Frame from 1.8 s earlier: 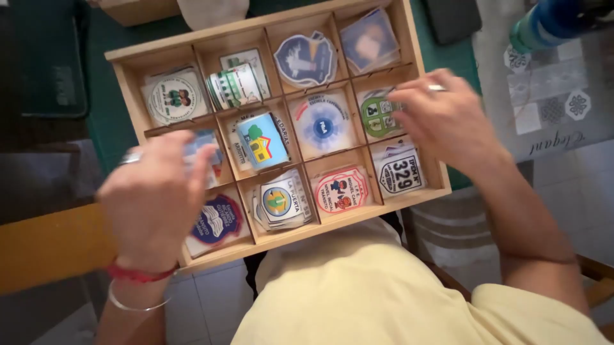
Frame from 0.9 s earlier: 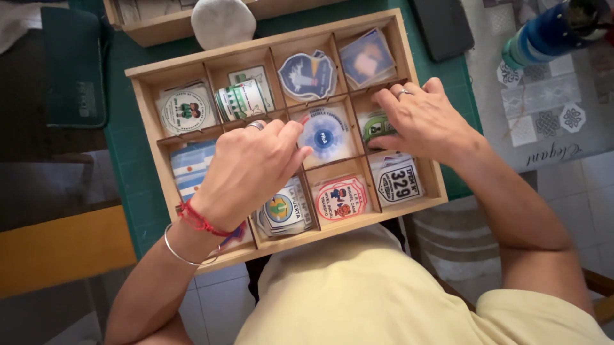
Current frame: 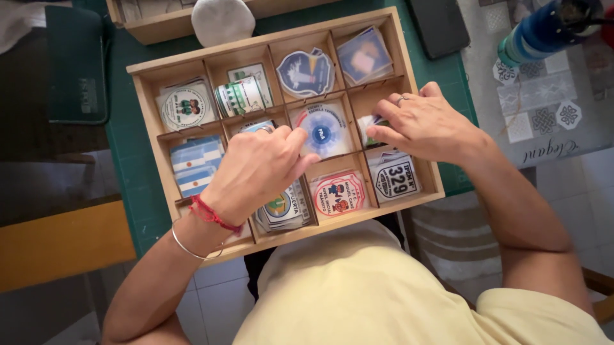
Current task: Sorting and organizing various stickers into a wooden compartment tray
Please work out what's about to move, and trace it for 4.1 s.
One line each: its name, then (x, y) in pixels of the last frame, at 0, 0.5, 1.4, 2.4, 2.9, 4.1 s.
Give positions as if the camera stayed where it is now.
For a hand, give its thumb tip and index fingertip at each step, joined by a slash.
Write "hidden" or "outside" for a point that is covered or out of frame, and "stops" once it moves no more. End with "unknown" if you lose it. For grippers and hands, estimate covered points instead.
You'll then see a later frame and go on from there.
stack of stickers with green top sticker: (374, 130) (385, 127) (388, 116) (365, 101) (359, 104) (341, 86)
left hand: (310, 157)/(292, 149) (291, 159)/(290, 158) (246, 101)/(251, 107) (362, 106)/(364, 96) (357, 109)/(359, 88) (336, 86)/(335, 68)
right hand: (366, 130)/(387, 123) (390, 136)/(396, 119) (392, 118)/(395, 105) (369, 100)/(369, 66) (387, 89)/(381, 88) (397, 95)/(399, 91)

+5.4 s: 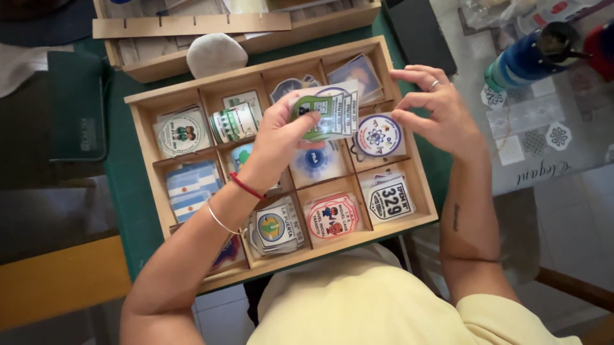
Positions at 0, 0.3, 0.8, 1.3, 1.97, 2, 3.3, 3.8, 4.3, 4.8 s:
stack of stickers with green top sticker: (325, 115) (334, 124) (346, 134) (343, 132) (341, 133) (341, 134) (337, 131) (337, 132) (339, 140) (330, 130)
round white sticker with dark blue border: hidden hidden (365, 132) (357, 129) (359, 120) (359, 122) (369, 140) (369, 146) stops
left hand: (318, 116)/(319, 95) (330, 123)/(331, 101) (332, 130)/(334, 107) (330, 126)/(333, 100) (324, 130)/(332, 103) (324, 130)/(333, 105) (320, 126)/(329, 108) (322, 130)/(331, 111) (325, 135)/(337, 111) (321, 126)/(330, 99)
right hand: (392, 114)/(397, 113) (381, 120)/(390, 98) (378, 108)/(374, 107) (373, 108)/(375, 110) (378, 101)/(374, 84) (376, 103)/(371, 81) (376, 119)/(382, 124) (385, 112)/(389, 119) (368, 124)/(359, 121) (379, 102)/(373, 95)

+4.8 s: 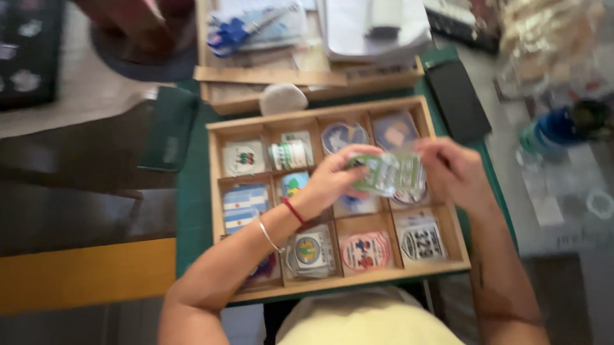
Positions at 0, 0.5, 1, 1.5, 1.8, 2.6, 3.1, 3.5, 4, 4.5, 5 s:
stack of stickers with green top sticker: (374, 173) (369, 167) (372, 171) (372, 170) (366, 167) (383, 183) (410, 177) (404, 191) stops
green shield sticker: (405, 170) (414, 180) (411, 183) (411, 183) (411, 183) hidden hidden hidden hidden hidden hidden
green shield sticker: hidden hidden hidden (396, 173) (420, 176) hidden hidden hidden hidden hidden hidden
left hand: (367, 169)/(377, 147) (364, 165)/(368, 146) (364, 167)/(370, 149) (366, 169)/(374, 150) (363, 166)/(371, 149) (376, 180)/(391, 160) (356, 159)/(370, 148) (343, 146)/(352, 139) (340, 142)/(348, 138) (344, 146)/(353, 141) (346, 148)/(354, 143)
right hand: (421, 155)/(416, 148) (427, 169)/(422, 166) (416, 162)/(411, 162) (409, 167)/(408, 163) (436, 156)/(435, 157) (395, 179)/(394, 165) (427, 165)/(428, 167) (422, 172)/(424, 156) (362, 196)/(360, 168) (352, 202)/(359, 166) (353, 208)/(359, 168)

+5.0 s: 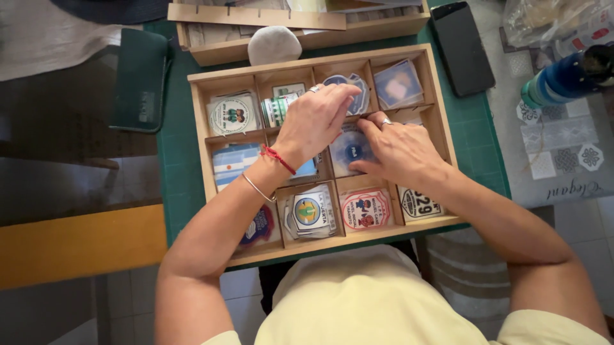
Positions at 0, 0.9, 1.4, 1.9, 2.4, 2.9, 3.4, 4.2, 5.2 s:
stack of white stickers with blue circle: (353, 151) (353, 152) (353, 156) (355, 154) (355, 155) (362, 153) (364, 141) (363, 115) (333, 125)
left hand: (350, 100)/(358, 94) (349, 101)/(359, 92) (349, 102)/(360, 94) (349, 104)/(360, 95) (350, 103)/(360, 95) (351, 104)/(359, 97) (349, 89)/(358, 86) (365, 121)/(365, 109) (332, 122)/(333, 108)
right hand: (354, 167)/(360, 125) (354, 167)/(361, 122) (355, 168)/(357, 135) (358, 168)/(361, 134) (359, 170)/(362, 138) (364, 163)/(367, 132) (376, 143)/(370, 134) (371, 118)/(371, 102) (365, 119)/(374, 128)

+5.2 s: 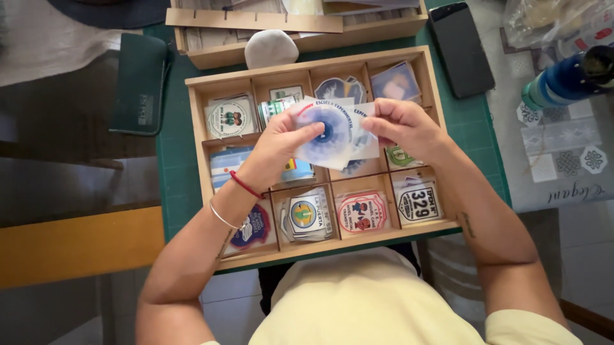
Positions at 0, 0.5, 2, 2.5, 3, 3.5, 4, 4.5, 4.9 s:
stack of white stickers with blue circle: (326, 131) (321, 129) (328, 130) (340, 133) (317, 117) (299, 103) (305, 108) (326, 126) (339, 143)
white sticker with dark blue gear: (361, 132) (357, 137) (357, 158) (357, 158) (357, 158) hidden hidden hidden hidden
white sticker with blue circle: hidden hidden hidden (352, 119) (372, 97) (353, 154) (354, 154) stops
left hand: (328, 126)/(329, 112) (321, 121)/(322, 110) (324, 122)/(320, 103) (342, 140)/(344, 126) (315, 114)/(315, 104) (294, 104)/(289, 85) (300, 107)/(299, 91) (323, 121)/(324, 108) (341, 144)/(345, 125)
right hand: (362, 124)/(370, 132) (367, 128)/(362, 115) (356, 134)/(364, 109) (358, 122)/(368, 102) (394, 89)/(397, 87) (365, 135)/(370, 130) (364, 143)/(370, 136) (364, 121)/(368, 98) (357, 134)/(367, 114)

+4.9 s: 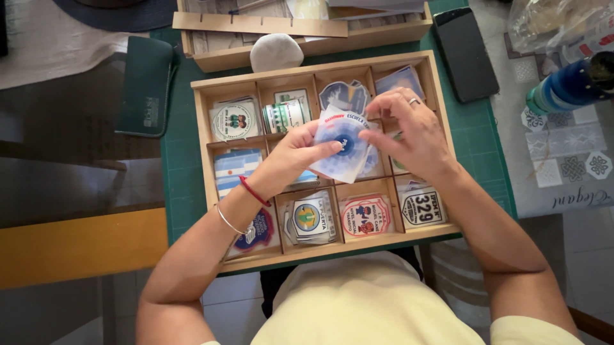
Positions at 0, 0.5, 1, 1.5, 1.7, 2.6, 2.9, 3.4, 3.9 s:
stack of white stickers with blue circle: (342, 145) (347, 142) (342, 133) (326, 129) (300, 97) (329, 121) (344, 142) (345, 147) (303, 96)
white sticker with blue circle: hidden hidden hidden (372, 111) (363, 132) (356, 155) hidden hidden hidden
white sticker with blue circle: hidden hidden hidden hidden hidden hidden hidden (366, 116) (354, 153)
left hand: (343, 146)/(347, 127) (346, 149)/(350, 128) (334, 139)/(337, 119) (331, 131)/(332, 107) (291, 99)/(285, 80) (317, 115)/(322, 106) (336, 133)/(346, 123) (340, 150)/(344, 118) (291, 101)/(279, 76)
right hand: (360, 136)/(369, 116) (372, 119)/(376, 118) (376, 111)/(379, 105) (389, 96)/(391, 95) (377, 116)/(378, 111) (378, 113)/(375, 99) (364, 128)/(373, 115) (387, 101)/(391, 96) (366, 131)/(369, 125)

